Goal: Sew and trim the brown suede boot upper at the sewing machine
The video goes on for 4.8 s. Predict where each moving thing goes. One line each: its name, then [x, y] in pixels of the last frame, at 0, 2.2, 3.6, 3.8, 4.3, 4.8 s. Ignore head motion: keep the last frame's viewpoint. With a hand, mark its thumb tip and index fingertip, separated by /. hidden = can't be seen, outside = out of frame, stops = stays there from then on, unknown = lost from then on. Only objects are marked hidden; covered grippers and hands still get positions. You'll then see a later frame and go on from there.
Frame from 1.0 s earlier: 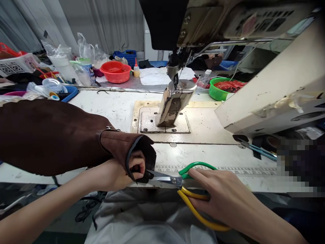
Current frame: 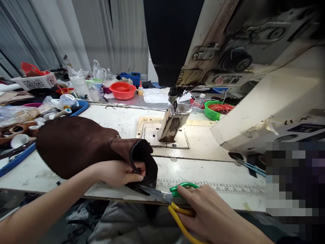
brown suede boot upper: [96, 148] [147, 202] [159, 224] [160, 226] [156, 227] [153, 227]
scissors with green and yellow handles: [172, 199] [181, 168] [217, 197] [216, 195] [202, 191] [198, 191]
left hand: [143, 178]/[141, 180] [127, 182]/[127, 191] [171, 182]/[172, 187] [172, 182]/[172, 187] [170, 182]/[172, 187] [175, 180]/[172, 183]
right hand: [180, 208]/[186, 208] [177, 182]/[186, 182] [226, 213]/[244, 210] [223, 204]/[237, 204] [214, 204]/[222, 202] [207, 203]/[215, 201]

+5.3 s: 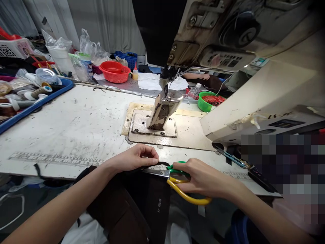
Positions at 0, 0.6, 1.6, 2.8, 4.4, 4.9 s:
brown suede boot upper: [132, 205] [133, 196] [116, 139] [123, 141] [112, 132] [116, 138]
scissors with green and yellow handles: [170, 175] [196, 153] [200, 143] stops
thin dark strip of trimmed fabric: [161, 163] [121, 127] hidden hidden hidden hidden
left hand: [161, 161]/[156, 164] [117, 125]/[116, 124] [68, 185]/[88, 176] [103, 165]/[104, 170] unknown
right hand: [177, 183]/[185, 181] [199, 159]/[203, 159] [169, 178]/[136, 178] [115, 169]/[112, 170] [105, 196]/[114, 168] [225, 154]/[227, 151]

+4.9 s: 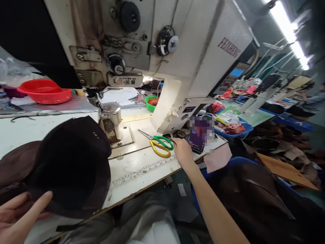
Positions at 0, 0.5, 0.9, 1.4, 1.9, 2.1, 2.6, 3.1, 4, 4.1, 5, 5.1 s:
brown suede boot upper: [53, 176] [59, 181] [57, 179] [58, 181] [59, 180] [61, 180] [59, 181] [59, 181] [59, 183] [58, 183] [63, 181] [60, 184]
small thread snips: [175, 141] [109, 194] [57, 224] [60, 223] [56, 222] [65, 217] [68, 225] [63, 223] [64, 219] [66, 217] [91, 218] [91, 217]
right hand: [172, 142]/[172, 139] [116, 190]/[107, 183] [62, 221]/[57, 225] [57, 221]/[54, 222] [54, 219]/[54, 220] [56, 215]/[55, 218] [62, 222]/[61, 221] [57, 219]/[59, 221] [57, 217]/[61, 219] [61, 213]/[63, 218] [94, 218]/[88, 209] [95, 219]/[89, 208]

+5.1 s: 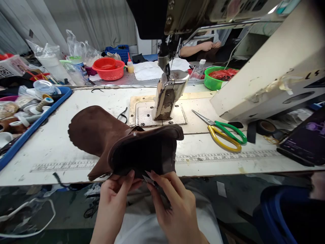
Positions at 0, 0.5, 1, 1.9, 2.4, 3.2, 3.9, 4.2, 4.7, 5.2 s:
brown suede boot upper: [126, 144] [122, 143] [116, 147] [120, 141] [121, 142] [119, 148] [130, 142] [131, 140] [134, 136] [139, 136]
small thread snips: [152, 181] [154, 178] [155, 176] [164, 176] [162, 175] [164, 176] [161, 173] [164, 174] [162, 171] [162, 182]
left hand: [134, 171]/[133, 172] [135, 171]/[132, 174] [138, 171]/[139, 177] [143, 168]/[146, 174] [143, 169]/[145, 171] [145, 168]/[141, 167] [152, 168]/[151, 172] [153, 168]/[152, 173] [152, 165]/[151, 166] [155, 164]/[154, 169]
right hand: [155, 184]/[151, 173] [156, 180]/[152, 171] [157, 178]/[153, 170] [166, 180]/[163, 169] [166, 178]/[162, 168] [161, 177]/[159, 168] [159, 176]/[159, 169] [166, 177]/[162, 166] [172, 181]/[164, 169] [169, 194]/[162, 186]

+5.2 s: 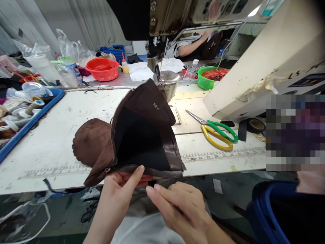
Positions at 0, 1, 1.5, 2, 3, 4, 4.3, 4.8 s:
brown suede boot upper: [131, 139] [129, 139] [125, 138] [125, 140] [124, 141] stops
small thread snips: [153, 184] [163, 177] [162, 173] [154, 173] [152, 171] [150, 172] [149, 172] [148, 174]
left hand: [147, 167]/[146, 171] [145, 168]/[146, 171] [145, 167]/[148, 173] [145, 172]/[150, 173] [144, 169]/[152, 171] [144, 172]/[151, 173] [146, 171]/[151, 173] [144, 174]/[151, 174]
right hand: [161, 196]/[153, 189] [165, 179]/[163, 167] [163, 174]/[162, 164] [160, 177]/[154, 169] [158, 174]/[153, 166] [156, 176]/[151, 168] [155, 176]/[150, 169] [154, 179]/[148, 170]

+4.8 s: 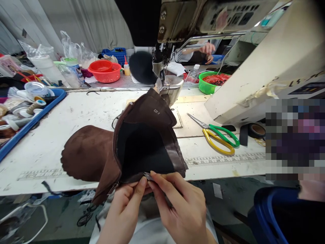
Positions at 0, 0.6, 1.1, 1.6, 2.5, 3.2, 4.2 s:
brown suede boot upper: [128, 146] [126, 148] [126, 149] [125, 149] [133, 148] [130, 155] [132, 156]
small thread snips: [151, 178] [150, 177] [149, 179] [149, 180] [192, 214] [147, 197] [152, 204]
left hand: [147, 177]/[153, 177] [150, 178]/[154, 178] [147, 179]/[151, 179] [150, 182]/[152, 182] [148, 175]/[150, 179] [142, 192]/[144, 190] [143, 186]/[141, 197]
right hand: [157, 182]/[152, 173] [156, 181]/[152, 174] [154, 182]/[150, 174] [154, 182]/[151, 174] [180, 196]/[173, 188] [163, 188]/[149, 182] [155, 197]/[142, 193]

